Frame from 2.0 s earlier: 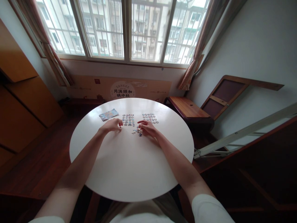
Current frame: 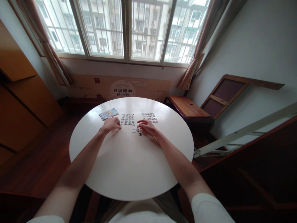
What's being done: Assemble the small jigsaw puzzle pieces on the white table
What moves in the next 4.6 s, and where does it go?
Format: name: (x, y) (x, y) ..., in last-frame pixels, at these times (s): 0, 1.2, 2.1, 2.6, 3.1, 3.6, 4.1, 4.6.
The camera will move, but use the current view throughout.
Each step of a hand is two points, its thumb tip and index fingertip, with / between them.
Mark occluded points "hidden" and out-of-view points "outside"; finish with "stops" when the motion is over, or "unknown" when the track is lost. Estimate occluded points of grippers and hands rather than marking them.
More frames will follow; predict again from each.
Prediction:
small light blue jigsaw piece: (133, 131) (133, 131) (134, 131) (133, 131) (137, 126) stops
left hand: (120, 128)/(119, 127) (125, 125)/(124, 125) (135, 133)/(132, 132) (135, 133)/(133, 132) (139, 127)/(138, 128) stops

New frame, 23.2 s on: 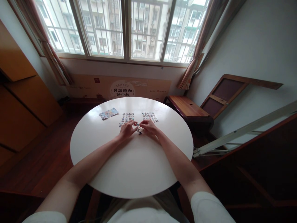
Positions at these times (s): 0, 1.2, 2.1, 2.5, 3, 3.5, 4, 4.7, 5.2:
left hand: (138, 127)/(138, 124) (125, 125)/(124, 124) (126, 128)/(125, 127) (125, 127)/(125, 127) (125, 127)/(124, 127) (128, 124)/(128, 125) (135, 132)/(130, 134) stops

